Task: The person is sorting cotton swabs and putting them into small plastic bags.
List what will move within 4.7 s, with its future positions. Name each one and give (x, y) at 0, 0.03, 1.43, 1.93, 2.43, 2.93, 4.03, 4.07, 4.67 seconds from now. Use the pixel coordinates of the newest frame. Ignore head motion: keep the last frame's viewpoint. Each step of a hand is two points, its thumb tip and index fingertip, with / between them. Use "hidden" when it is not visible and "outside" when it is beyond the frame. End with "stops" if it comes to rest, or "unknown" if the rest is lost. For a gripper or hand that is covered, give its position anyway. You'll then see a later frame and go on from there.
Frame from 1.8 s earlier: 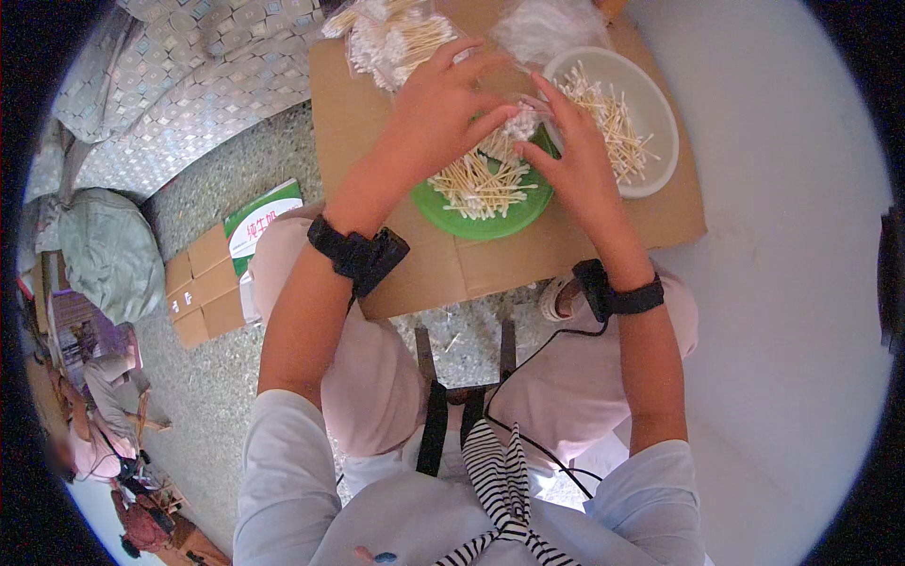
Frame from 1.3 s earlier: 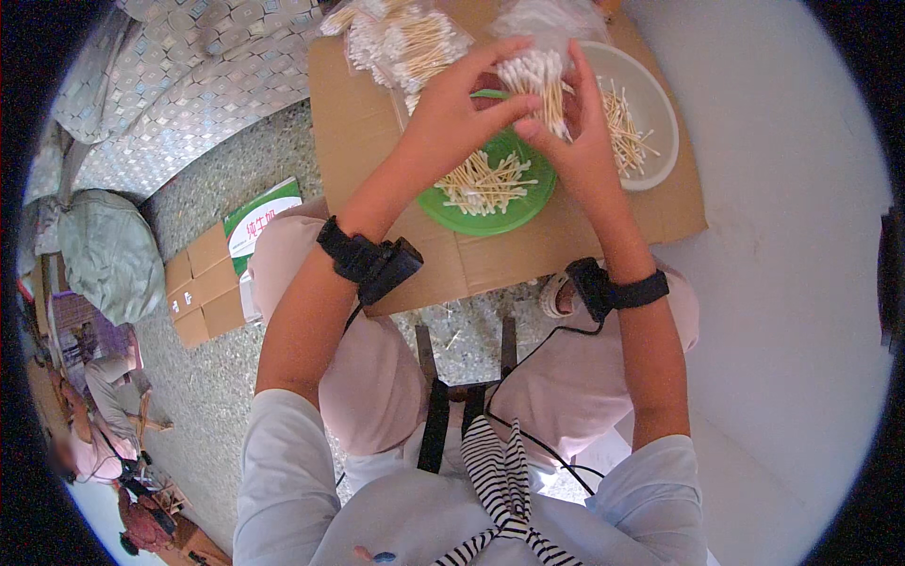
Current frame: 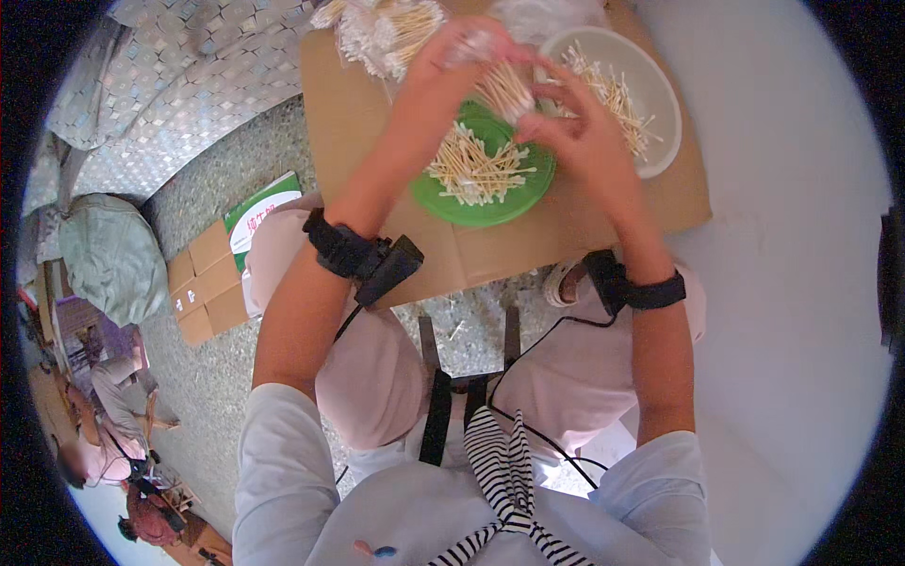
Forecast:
small clear bag of cotton swabs: (495, 78) (489, 74) (505, 112) (505, 112) (511, 105) (502, 99) (510, 119) stops
single wooden cotton swab: hidden hidden (523, 60) (557, 69) (570, 72) (526, 99) hidden hidden hidden
single wooden cotton swab: hidden hidden hidden hidden hidden hidden (604, 80) (605, 78) (547, 92)
left hand: (517, 69)/(525, 55) (504, 56)/(514, 45) (511, 66)/(510, 53) (530, 95)/(525, 77) (535, 128)/(515, 34) (521, 116)/(506, 42) (518, 85)/(511, 55) (521, 89)/(517, 54) (524, 99)/(520, 84)
right hand: (522, 124)/(535, 97) (548, 105)/(553, 81) (552, 91)/(546, 88) (588, 70)/(581, 57) (578, 74)/(576, 66) (533, 119)/(531, 104) (602, 90)/(602, 71) (602, 87)/(600, 67) (560, 107)/(562, 76)

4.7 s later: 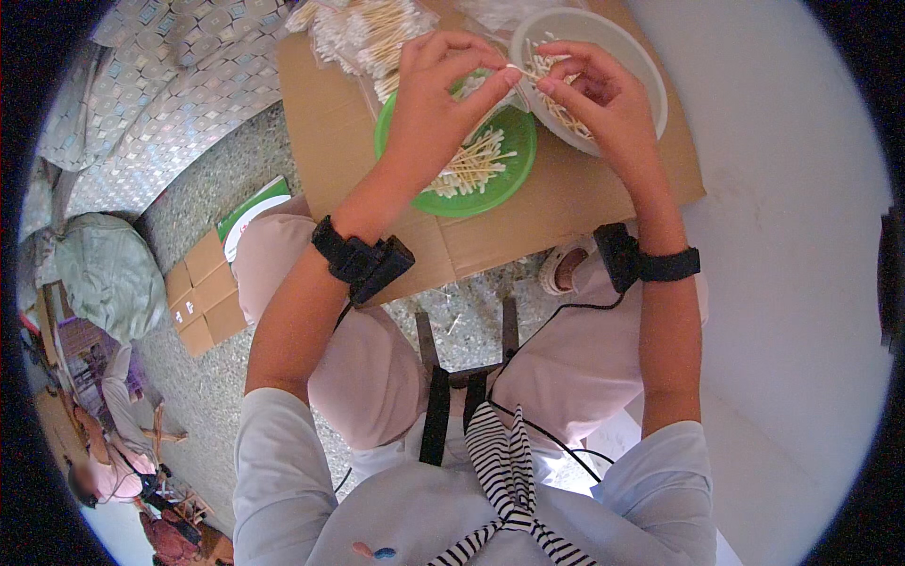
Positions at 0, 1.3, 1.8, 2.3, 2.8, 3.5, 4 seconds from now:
single wooden cotton swab: (527, 75) (522, 67) (544, 90) (539, 77) (534, 90) (500, 84) hidden
left hand: (504, 83)/(500, 68) (502, 83)/(490, 69) (513, 122)/(509, 27) (490, 115)/(494, 27) (499, 117)/(492, 35) (488, 98)/(485, 43) (491, 94)/(482, 43)
right hand: (542, 89)/(542, 58) (553, 65)/(549, 55) (566, 92)/(567, 83) (559, 84)/(563, 74) (544, 93)/(548, 84) (507, 89)/(505, 80) (513, 90)/(506, 79)

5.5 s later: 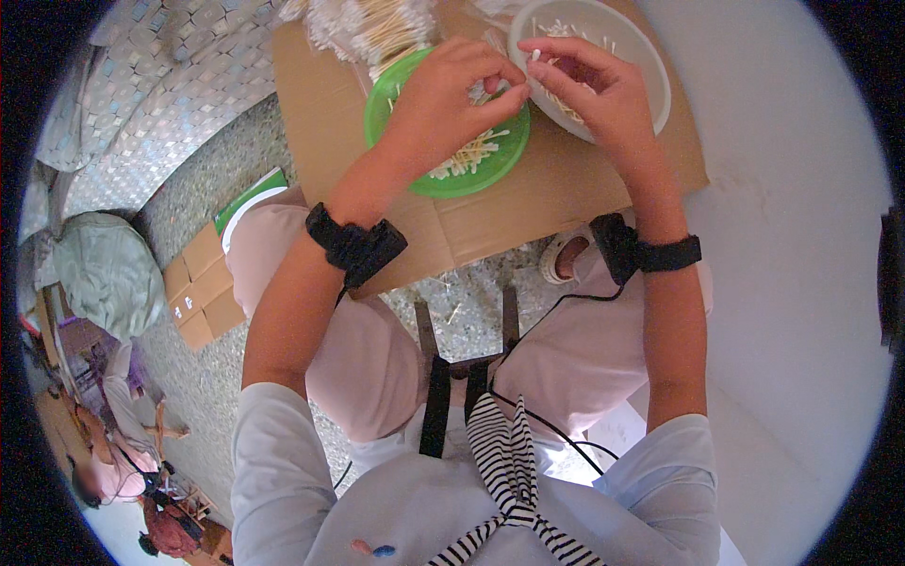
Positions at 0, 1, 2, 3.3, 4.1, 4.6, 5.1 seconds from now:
small clear bag of cotton swabs: (485, 93) (480, 80) (481, 80) (485, 51) (527, 57) (519, 56) (534, 50)
single wooden cotton swab: (530, 69) (544, 42) (525, 64) hidden hidden hidden hidden
left hand: (523, 99)/(508, 86) (469, 104)/(474, 31) (471, 103)/(468, 33) (477, 58)/(465, 17) (487, 55)/(492, 39) (456, 34)/(455, 27) (487, 53)/(485, 20)
right hand: (535, 72)/(525, 52) (567, 40)/(570, 31) (539, 58)/(540, 51) (483, 102)/(513, 29) (488, 87)/(496, 52) (489, 84)/(506, 35) (513, 66)/(524, 27)

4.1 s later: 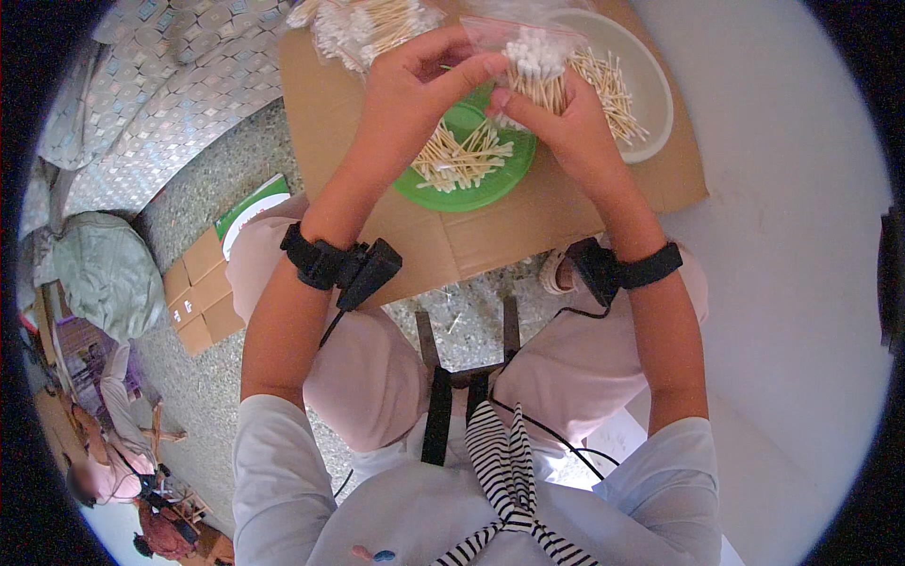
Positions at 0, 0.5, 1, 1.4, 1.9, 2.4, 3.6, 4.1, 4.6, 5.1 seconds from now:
small clear bag of cotton swabs: (532, 71) (523, 70) (539, 64) (497, 106) (489, 115) (494, 119) (500, 111) (496, 117) stops
single wooden cotton swab: hidden hidden hidden hidden (618, 49) (563, 63) (529, 77) hidden hidden hidden
left hand: (493, 69)/(497, 52) (463, 47)/(460, 39) (493, 67)/(491, 33) (493, 94)/(492, 69) (485, 91)/(492, 84) (485, 94)/(495, 86) (492, 92)/(497, 78) (488, 93)/(491, 83) (472, 84)/(480, 65) (388, 50)/(385, 15)
right hand: (493, 101)/(501, 64) (494, 98)/(511, 48) (519, 80)/(529, 40) (588, 90)/(594, 72) (615, 55)/(612, 41) (579, 60)/(581, 51) (535, 80)/(547, 62) (521, 87)/(515, 61) (580, 107)/(577, 90) (581, 94)/(583, 78)

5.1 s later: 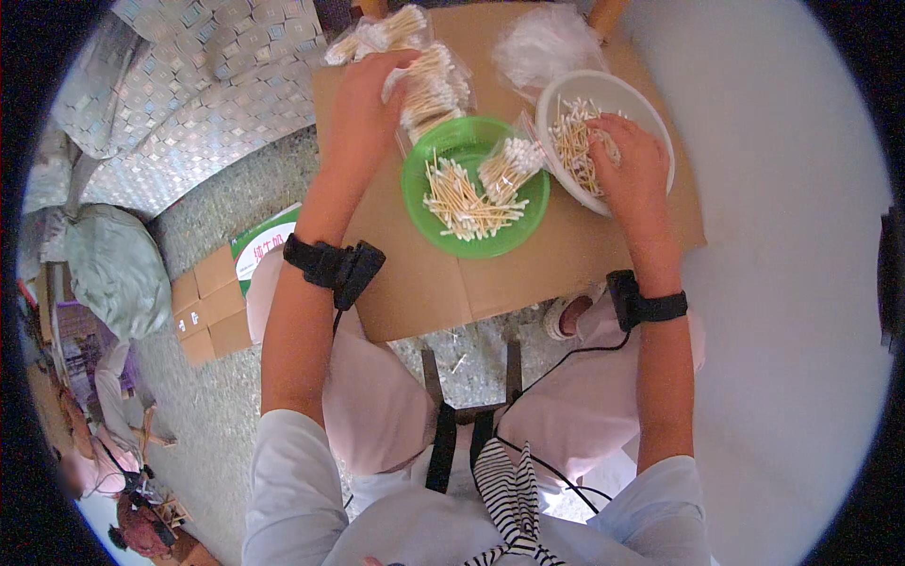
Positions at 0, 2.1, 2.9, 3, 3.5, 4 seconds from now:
sealed clear bag of cotton swabs: (431, 78) (395, 14) (365, 27) (362, 27) (407, 37) (487, 76)
left hand: (413, 91)/(411, 55) outside outside/(396, 14) outside/(398, 13) outside/(432, 20) (506, 48)/(541, 67)
right hand: (593, 141)/(596, 126) (579, 164)/(579, 144) (573, 156)/(575, 136) (572, 156)/(575, 137) (585, 138)/(586, 115) (531, 112)/(526, 104)

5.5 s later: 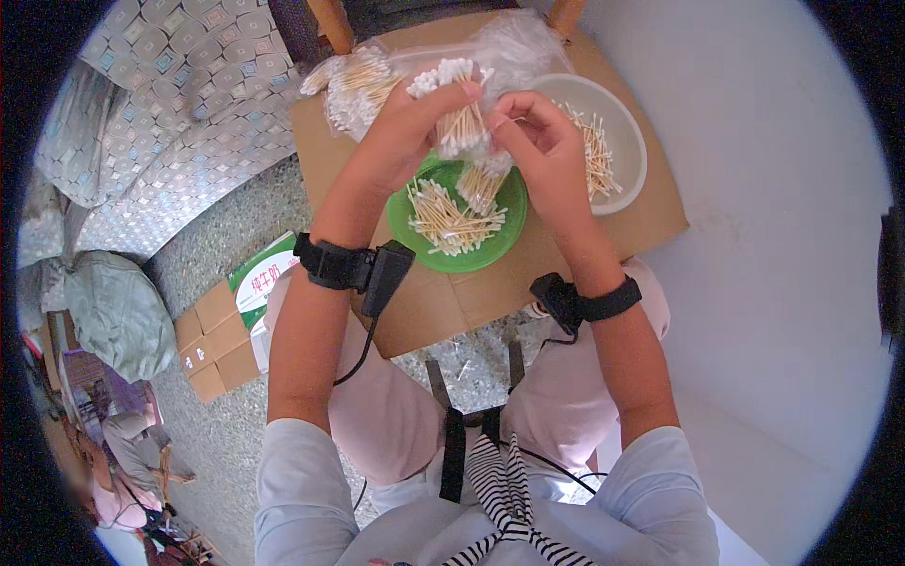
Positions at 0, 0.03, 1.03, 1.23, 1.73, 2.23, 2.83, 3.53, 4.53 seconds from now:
small clear bag of cotton swabs: (484, 181) (484, 181) (484, 181) (484, 181) (484, 181) (482, 179) (475, 199) stops
sealed clear bag of cotton swabs: (452, 105) (451, 104) (471, 108) (468, 110) (423, 83) (395, 75) (357, 77) stops
sealed clear bag of cotton swabs: (409, 117) (409, 117) (409, 117) (409, 117) (409, 117) (409, 117) (408, 120) (455, 91) (433, 106)
green plastic bowl: (457, 207) (457, 207) (457, 207) (457, 207) (457, 207) (457, 207) (460, 225) stops
left hand: (466, 84)/(475, 72) (464, 82)/(475, 72) (487, 96)/(485, 66) (485, 91)/(478, 72) (453, 90)/(452, 59) (400, 102)/(393, 59) (394, 144)/(403, 114) (424, 96)/(434, 78) (456, 113)/(449, 91)
right hand: (493, 118)/(491, 112) (490, 121)/(487, 115) (507, 99)/(509, 97) (501, 103)/(506, 101) (476, 117)/(477, 117) (469, 162)/(478, 137) (443, 194)/(453, 155) (470, 106)/(475, 94) (474, 105)/(478, 90)

